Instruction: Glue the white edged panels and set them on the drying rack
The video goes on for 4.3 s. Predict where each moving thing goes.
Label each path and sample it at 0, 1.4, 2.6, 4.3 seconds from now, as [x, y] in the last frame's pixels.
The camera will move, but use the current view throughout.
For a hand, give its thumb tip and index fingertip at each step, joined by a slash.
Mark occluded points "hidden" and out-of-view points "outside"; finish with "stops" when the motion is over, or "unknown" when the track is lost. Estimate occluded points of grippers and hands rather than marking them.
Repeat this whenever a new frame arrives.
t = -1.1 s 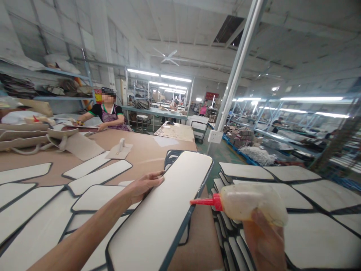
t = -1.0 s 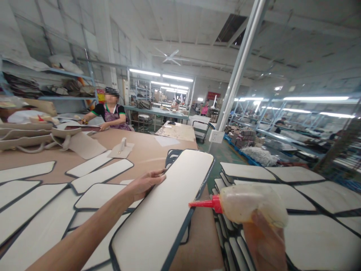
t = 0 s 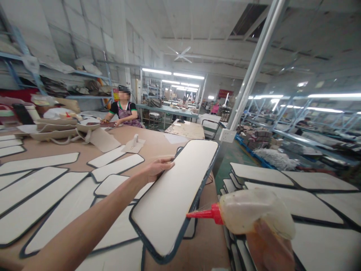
glue squeeze bottle with red nozzle: [253, 212] hidden hidden [229, 178]
white panel with dark edging: [177, 194] [172, 183] [175, 186] [189, 187]
left hand: [178, 164]/[180, 160] [172, 159]/[174, 154] [173, 162]/[171, 156] [184, 171]/[189, 161]

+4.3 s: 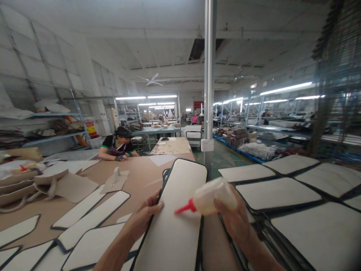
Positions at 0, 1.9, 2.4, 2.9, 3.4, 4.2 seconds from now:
white panel with dark edging: [176, 222] [254, 252] outside outside outside outside
left hand: [167, 204]/[172, 189] [240, 236]/[239, 214] outside outside outside outside

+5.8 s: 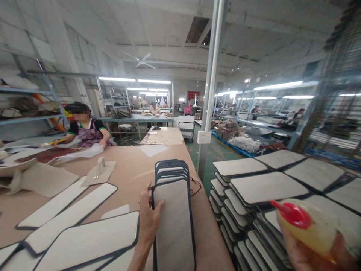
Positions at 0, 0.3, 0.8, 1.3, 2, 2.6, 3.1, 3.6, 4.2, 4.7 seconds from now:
glue squeeze bottle with red nozzle: [310, 226] [285, 205] outside outside outside [357, 250] [348, 254] [336, 247] [315, 226] [287, 202]
white panel with dark edging: [173, 224] [175, 242] outside hidden hidden hidden hidden outside outside outside
left hand: [162, 197]/[149, 182] [157, 225]/[154, 213] [230, 269]/outside outside outside [208, 246]/[200, 260] [197, 230]/[196, 240] [180, 214]/[183, 217] [175, 195]/[173, 191] [172, 194]/[170, 194]
right hand: [328, 230]/[308, 212] [299, 200]/[284, 189] outside/[355, 171] unknown

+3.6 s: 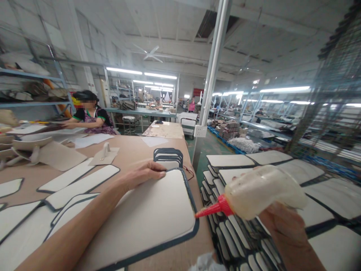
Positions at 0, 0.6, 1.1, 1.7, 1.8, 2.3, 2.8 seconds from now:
glue squeeze bottle with red nozzle: [259, 193] [256, 186] [243, 173] [237, 178] [236, 180] [240, 188] [245, 198]
white panel with dark edging: [133, 224] [152, 212] [165, 211] [167, 217] [167, 216] [166, 216] [164, 214]
left hand: [168, 176]/[170, 180] [166, 167]/[165, 167] [165, 169]/[163, 169] [160, 175]/[161, 175] [160, 175]/[160, 175] [157, 171]/[159, 171] [154, 166]/[157, 164]
right hand: [265, 195]/[256, 168] [256, 189]/[264, 172] [245, 175]/[250, 162] [240, 181]/[240, 169] [240, 183]/[239, 170] [244, 188]/[238, 172] [249, 197]/[239, 178]

